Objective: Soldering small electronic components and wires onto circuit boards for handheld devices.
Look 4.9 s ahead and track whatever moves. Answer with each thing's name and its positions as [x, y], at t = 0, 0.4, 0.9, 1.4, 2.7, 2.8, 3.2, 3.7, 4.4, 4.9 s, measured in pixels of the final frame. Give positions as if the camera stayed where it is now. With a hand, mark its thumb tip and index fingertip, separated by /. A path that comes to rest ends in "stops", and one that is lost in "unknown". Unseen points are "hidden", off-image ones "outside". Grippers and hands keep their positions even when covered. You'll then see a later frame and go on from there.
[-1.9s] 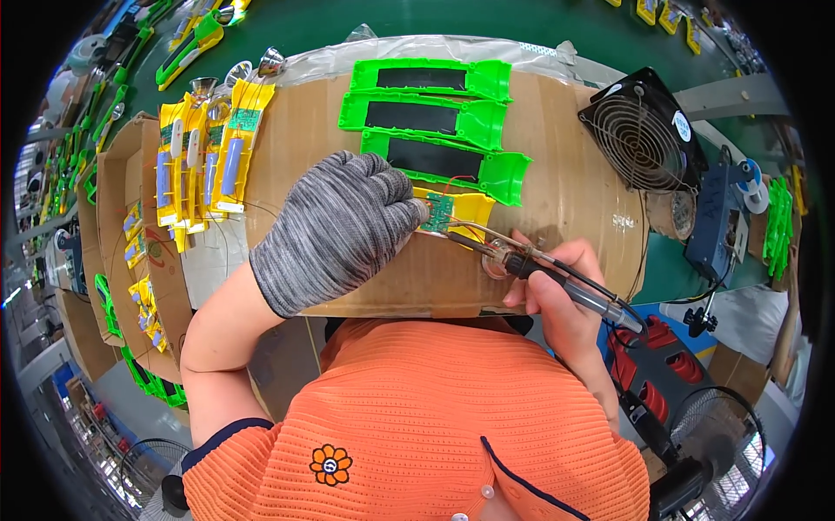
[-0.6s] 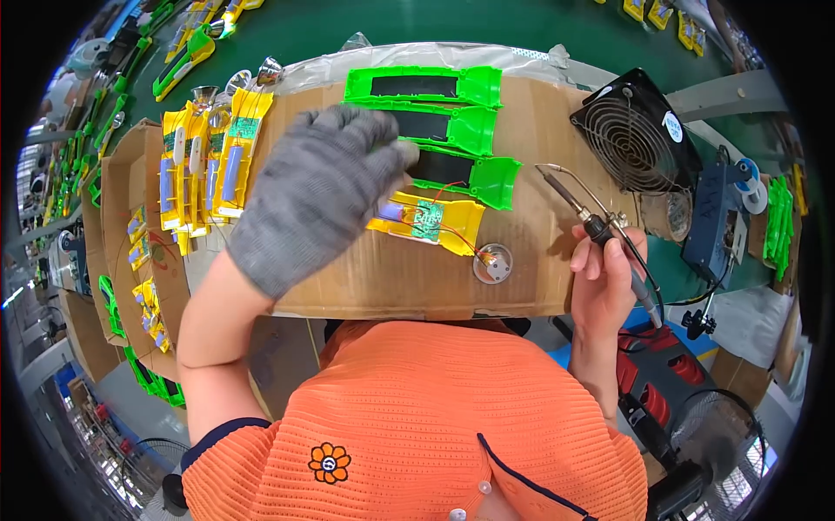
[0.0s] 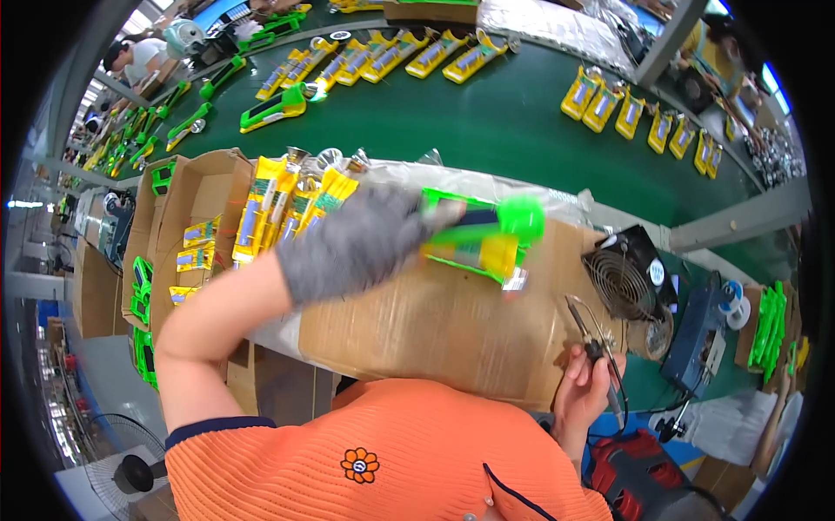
yellow flashlight half with circuit board: [470, 254] [415, 122] stops
green flashlight half with solar panel: [472, 224] [432, 104] stops
yellow flashlight half with circuit board: hidden [360, 53] [366, 55] [367, 38] [378, 250] [378, 250] [383, 241] [376, 239] [345, 239] [345, 239]
small white plastic switch piece: hidden hidden hidden hidden hidden hidden hidden [390, 324] [422, 337] [337, 301]
left hand: [408, 253]/[451, 207] [425, 103]/[434, 64] [355, 81]/[355, 52] [359, 55]/[351, 40] [384, 54]/[372, 56] [399, 61]/[387, 60] [374, 279]/[364, 235] [359, 257]/[355, 225] [414, 342]/[419, 323] [337, 309]/[337, 300]

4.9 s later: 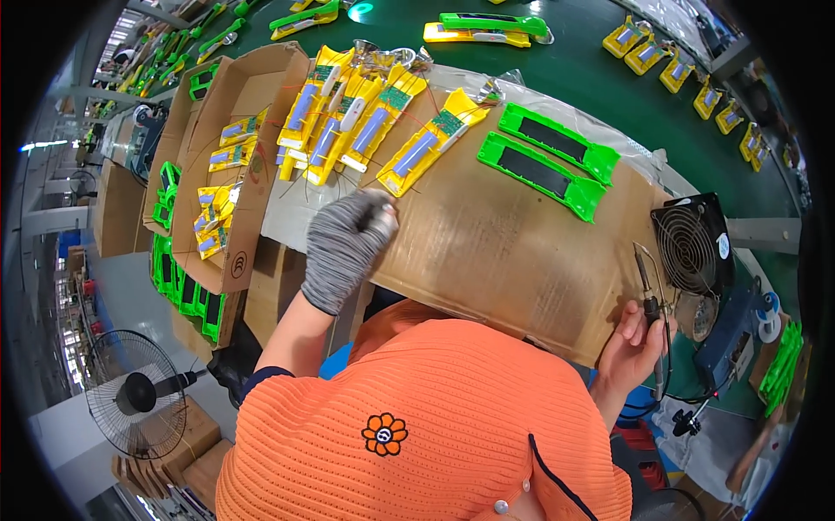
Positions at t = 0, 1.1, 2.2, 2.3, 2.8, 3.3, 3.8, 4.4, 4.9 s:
soldering iron with solder feed tube: [652, 311] [651, 313] [649, 319] [648, 321] [650, 319] [656, 319] [587, 333] [572, 303] [560, 300]
yellow flashlight half with circuit board: outside outside outside outside outside [494, 256] [501, 248] stops
left hand: [390, 214]/[391, 204] [412, 243]/[414, 228] [527, 10]/[521, 3] outside outside [452, 245]/[487, 217] [483, 253]/[495, 242] [479, 249]/[492, 238] [480, 245]/[490, 235]
right hand: [660, 322]/[657, 321] [659, 323]/[655, 328] [655, 331]/[650, 333] [655, 333]/[652, 335] [654, 331]/[655, 328] [665, 332]/[662, 329] [602, 345]/[611, 331] [579, 309]/[590, 303] [563, 306]/[579, 299]

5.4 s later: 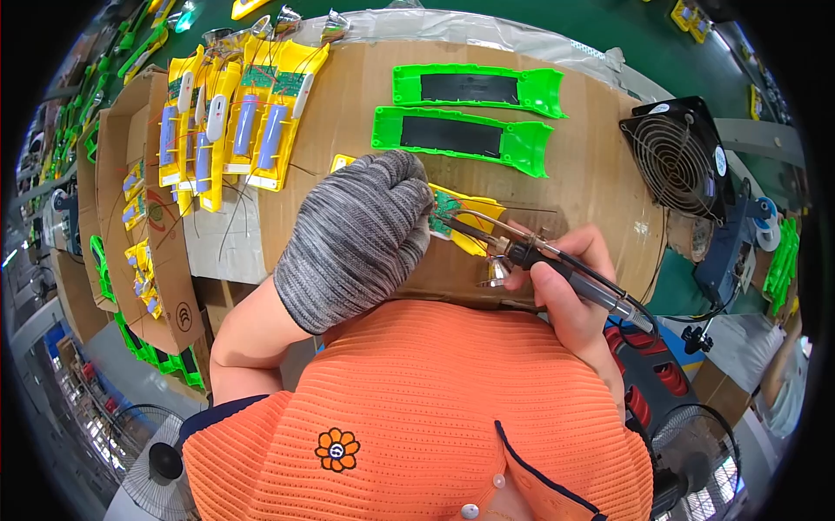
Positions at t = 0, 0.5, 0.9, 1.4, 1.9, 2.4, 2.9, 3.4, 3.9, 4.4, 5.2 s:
soldering iron with solder feed tube: [530, 258] [626, 265] [627, 264] [632, 261] [574, 179] [583, 231] [566, 229] [563, 229] [567, 227] [605, 232] [610, 240]
green flashlight half with solar panel: [458, 137] [458, 137] [458, 137] [465, 133] [462, 139] [510, 200] [509, 201] [512, 201] [512, 200] [517, 201] [526, 201]
yellow flashlight half with circuit board: [438, 211] [437, 211] [436, 216] [483, 243] stops
left hand: [415, 216]/[422, 203] [414, 217]/[421, 204] [424, 220]/[443, 199] [507, 222]/[525, 194] [399, 155]/[402, 139] [455, 173]/[463, 165] [460, 174]/[461, 170] [456, 175]/[458, 170] [456, 176]/[458, 172] [459, 175]/[462, 169] [473, 215]/[489, 200]
right hand: [537, 268]/[555, 253] [640, 282]/[644, 265] [641, 277]/[643, 263] [643, 271]/[647, 263] [592, 194]/[595, 189] [595, 236]/[605, 232] [576, 234]/[587, 231] [572, 232]/[583, 228] [574, 233]/[585, 227] [618, 240]/[621, 233] [625, 249]/[621, 243]

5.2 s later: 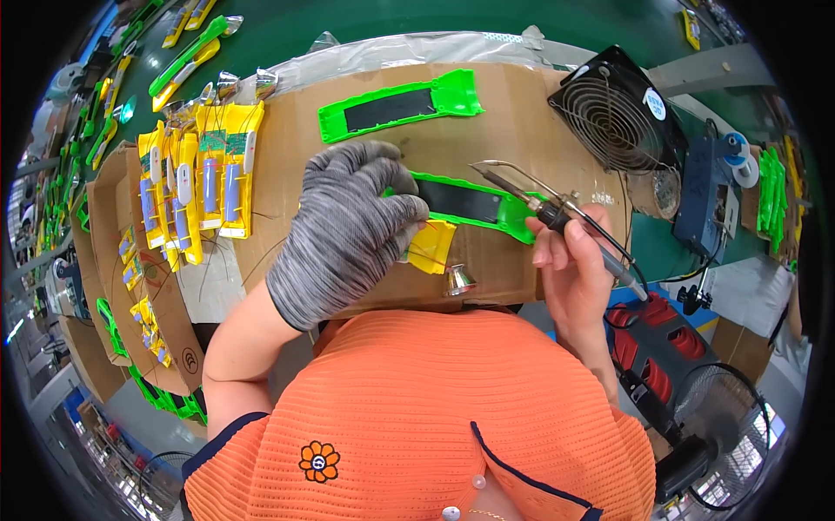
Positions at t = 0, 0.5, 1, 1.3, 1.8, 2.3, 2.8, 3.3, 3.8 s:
soldering iron with solder feed tube: [557, 219] [578, 240] [556, 242] [554, 241] [583, 234] [558, 240] [562, 239] [566, 246] [556, 240]
left hand: [412, 226]/[422, 210] [451, 214]/[454, 204] [449, 211]/[445, 203] [450, 211]/[446, 203] [450, 212]/[444, 204] [453, 212]/[447, 205] [456, 210]/[451, 203] stops
right hand: [573, 224]/[571, 219] [590, 243]/[595, 235] [563, 246]/[574, 240] [560, 245]/[572, 241] [592, 238]/[593, 234] [565, 243]/[578, 237] [573, 244]/[584, 241] [579, 248]/[587, 243] [564, 246]/[576, 243]

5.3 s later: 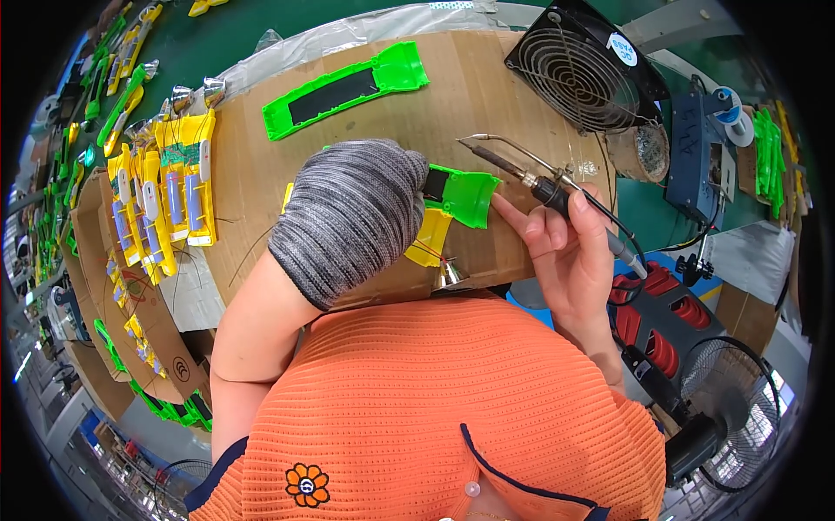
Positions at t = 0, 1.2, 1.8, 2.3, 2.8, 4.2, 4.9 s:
soldering iron with solder feed tube: [555, 197] [534, 171] [498, 231] [486, 240] [475, 240] [553, 190] [565, 189]
green flashlight half with solar panel: [434, 184] [374, 143] [374, 143] [374, 143] [374, 143] [376, 146] [386, 198]
yellow flashlight half with circuit board: [427, 237] [391, 203] [334, 207] [367, 203] [368, 201] [355, 206] [380, 230]
left hand: [417, 191]/[410, 184] [374, 201]/[365, 185] [302, 234]/[303, 213] [341, 225]/[349, 205] [342, 226]/[352, 203] [338, 166]/[339, 131] [339, 236]/[367, 175]
right hand: [581, 193]/[574, 212] [560, 170]/[554, 176] [515, 240]/[526, 220] [497, 248]/[511, 235] [484, 250]/[500, 238] [568, 196]/[570, 192] [580, 198]/[579, 197]

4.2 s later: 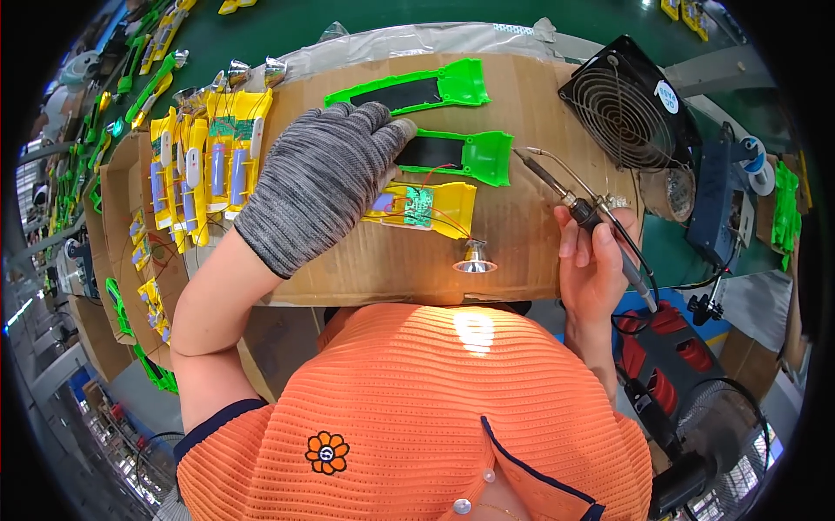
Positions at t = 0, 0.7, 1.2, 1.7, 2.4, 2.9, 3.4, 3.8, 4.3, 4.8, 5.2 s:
soldering iron with solder feed tube: [588, 218] [599, 218] [601, 219] [600, 226] [613, 253] [534, 255] [531, 246] [521, 243] [517, 243] stops
green flashlight half with solar panel: [431, 152] [434, 203] outside outside outside hidden hidden hidden hidden hidden hidden
yellow flashlight half with circuit board: [404, 206] [425, 232] outside outside outside outside hidden hidden hidden hidden hidden
yellow flashlight half with circuit board: hidden hidden outside outside [386, 210] [392, 212] [404, 211] stops
left hand: [394, 166]/[399, 132] [383, 233]/[421, 178] outside [230, 8]/[227, 5] [346, 208]/[369, 170] [375, 206]/[386, 177] [384, 213]/[388, 201] [384, 219]/[389, 204] [373, 214]/[384, 203] [378, 213]/[386, 199] [380, 217]/[394, 206]
right hand: [602, 225]/[603, 221] [612, 228]/[611, 228] [616, 226]/[613, 230] [615, 230]/[614, 230] [632, 272]/[633, 250] [550, 268]/[558, 248] [548, 253]/[553, 240] [535, 248]/[544, 234] [531, 249]/[540, 232] stops

